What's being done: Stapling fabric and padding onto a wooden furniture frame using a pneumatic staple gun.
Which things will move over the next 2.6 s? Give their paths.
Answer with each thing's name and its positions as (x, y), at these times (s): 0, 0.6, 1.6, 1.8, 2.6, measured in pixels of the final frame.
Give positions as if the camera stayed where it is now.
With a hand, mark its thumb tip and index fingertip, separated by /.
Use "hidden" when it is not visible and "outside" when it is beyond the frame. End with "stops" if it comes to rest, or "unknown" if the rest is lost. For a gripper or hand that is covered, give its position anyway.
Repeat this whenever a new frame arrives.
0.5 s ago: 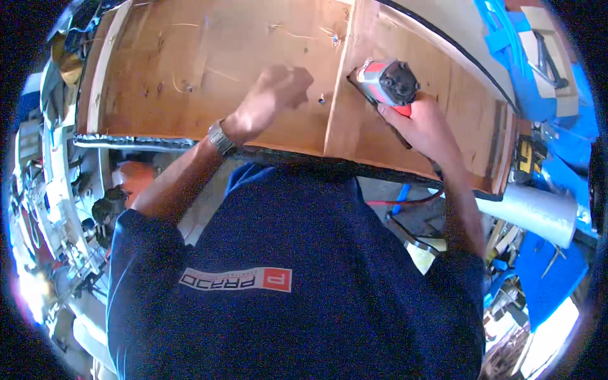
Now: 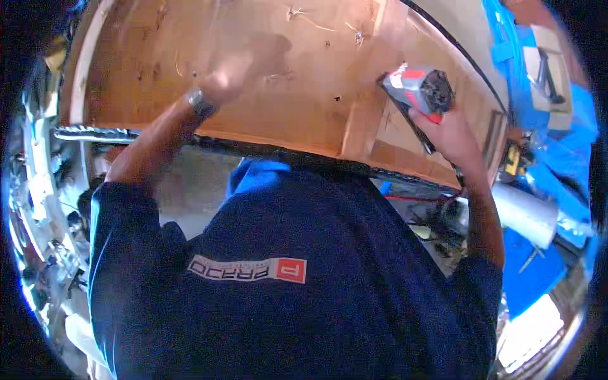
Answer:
red and silver pneumatic staple gun: (418, 95) (332, 66) (351, 87) (350, 91) (437, 138)
left hand: (271, 49)/(276, 52) (296, 29)/(304, 34) (322, 131)/(315, 131) (321, 136)/(314, 137) (342, 32)/(350, 11)
right hand: (417, 110)/(415, 105) (347, 88)/(360, 99) (353, 102)/(361, 118) (351, 105)/(357, 120) (428, 156)/(426, 147)

